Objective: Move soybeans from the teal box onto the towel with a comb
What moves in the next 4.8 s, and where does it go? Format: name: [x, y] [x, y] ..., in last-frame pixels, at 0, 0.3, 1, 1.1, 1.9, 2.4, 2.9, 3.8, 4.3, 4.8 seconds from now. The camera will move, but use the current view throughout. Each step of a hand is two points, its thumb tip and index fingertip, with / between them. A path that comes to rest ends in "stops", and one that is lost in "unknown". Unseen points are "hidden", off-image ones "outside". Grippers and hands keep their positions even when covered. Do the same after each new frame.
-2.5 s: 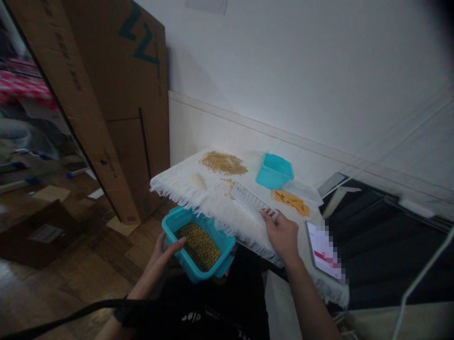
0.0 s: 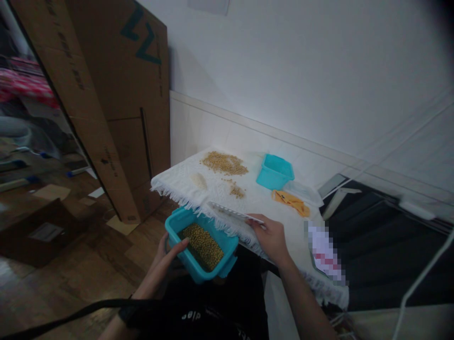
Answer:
white slotted plastic comb: [235, 215] [238, 218] [257, 195] [255, 196] [256, 199] [254, 198] [251, 200] [243, 205] [231, 216] [258, 199]
right hand: [251, 221]/[243, 218] [255, 223]/[250, 222] [266, 202]/[266, 207] [267, 202]/[267, 208] [267, 205]/[269, 214] [266, 205]/[267, 213] [262, 207]/[262, 214] [255, 211]/[253, 216] [245, 222]/[241, 222] [268, 206]/[268, 209]

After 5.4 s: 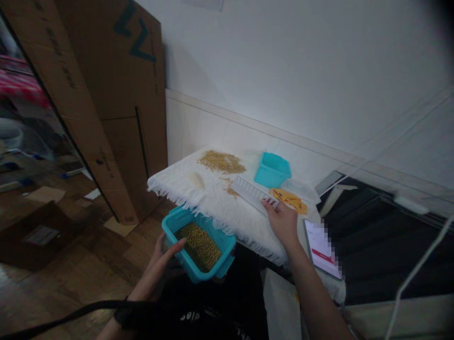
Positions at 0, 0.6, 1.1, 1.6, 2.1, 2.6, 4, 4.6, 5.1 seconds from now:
white slotted plastic comb: [253, 195] [252, 197] [252, 197] [251, 199] [249, 201] [249, 201] [252, 206] [252, 208] [252, 211]
right hand: [264, 202]/[264, 205] [264, 204]/[264, 208] [263, 205]/[263, 209] [263, 208]/[262, 213] [262, 209]/[261, 211] [262, 210]/[261, 213] [266, 213]/[265, 217] stops

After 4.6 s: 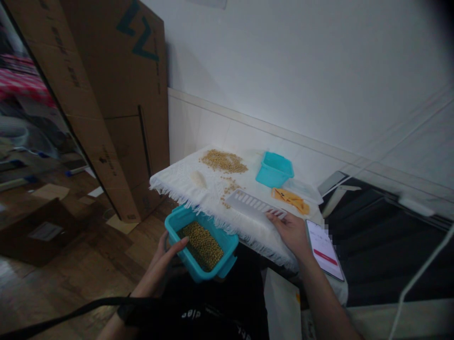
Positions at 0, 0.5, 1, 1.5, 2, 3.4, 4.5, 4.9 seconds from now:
white slotted plastic comb: [253, 207] [253, 210] [247, 217] [244, 223] [245, 199] [243, 208] [241, 194] [240, 195]
right hand: [268, 212]/[267, 216] [268, 215]/[266, 217] [262, 222]/[256, 220] [258, 230]/[253, 228] [256, 204]/[256, 210] [257, 215]/[254, 214] [250, 199]/[250, 203] [251, 203]/[251, 206]

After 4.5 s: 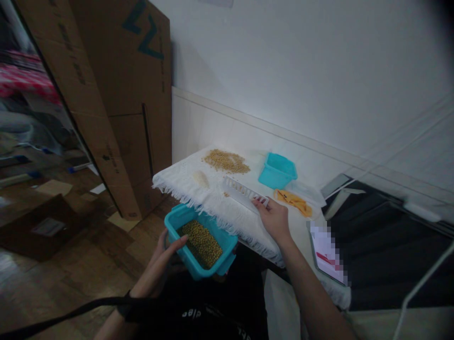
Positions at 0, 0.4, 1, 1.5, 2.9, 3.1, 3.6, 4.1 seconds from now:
white slotted plastic comb: [245, 195] [243, 196] [248, 204] [247, 205] [244, 203] [242, 215] [266, 196] [265, 198]
right hand: [254, 200]/[254, 204] [254, 204]/[254, 207] [260, 211]/[258, 211] [261, 212]/[259, 213] [255, 210]/[252, 211] [256, 222]/[252, 221] [277, 203]/[277, 206] [276, 204]/[275, 208]

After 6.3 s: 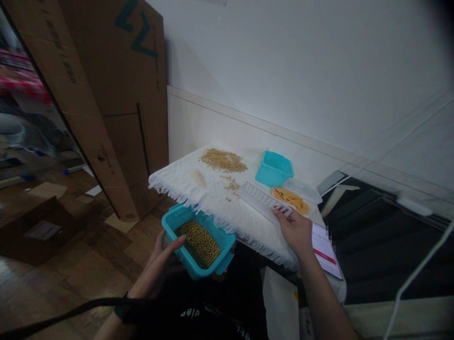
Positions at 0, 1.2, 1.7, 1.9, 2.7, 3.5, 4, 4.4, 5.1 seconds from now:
white slotted plastic comb: [262, 201] [259, 200] [250, 201] [249, 199] [239, 205] [261, 194] [259, 199] [255, 199] [246, 197]
right hand: [275, 209]/[275, 211] [267, 213]/[269, 221] [260, 207]/[263, 217] [259, 207]/[262, 217] [250, 212]/[248, 212] [271, 205]/[270, 208] [269, 207]/[270, 211] [265, 207]/[267, 215] [255, 206]/[256, 213]

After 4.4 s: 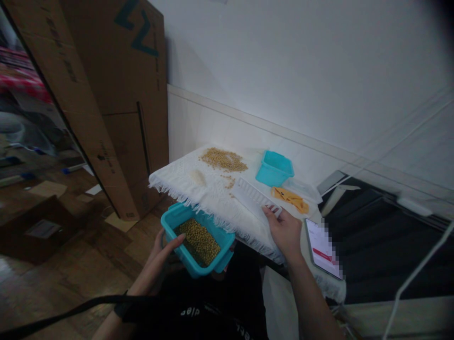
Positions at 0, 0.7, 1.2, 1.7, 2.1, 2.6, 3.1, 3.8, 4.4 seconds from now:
white slotted plastic comb: [255, 198] [247, 197] [247, 187] [242, 188] [236, 191] [239, 197] [239, 198] [239, 203] [237, 206]
right hand: [266, 207]/[267, 215] [256, 206]/[257, 213] [256, 196]/[259, 206] [250, 192]/[255, 203] [249, 193]/[248, 194] [252, 199]/[250, 199] [253, 201]/[251, 201] [252, 208]/[250, 207] [251, 211]/[248, 210]

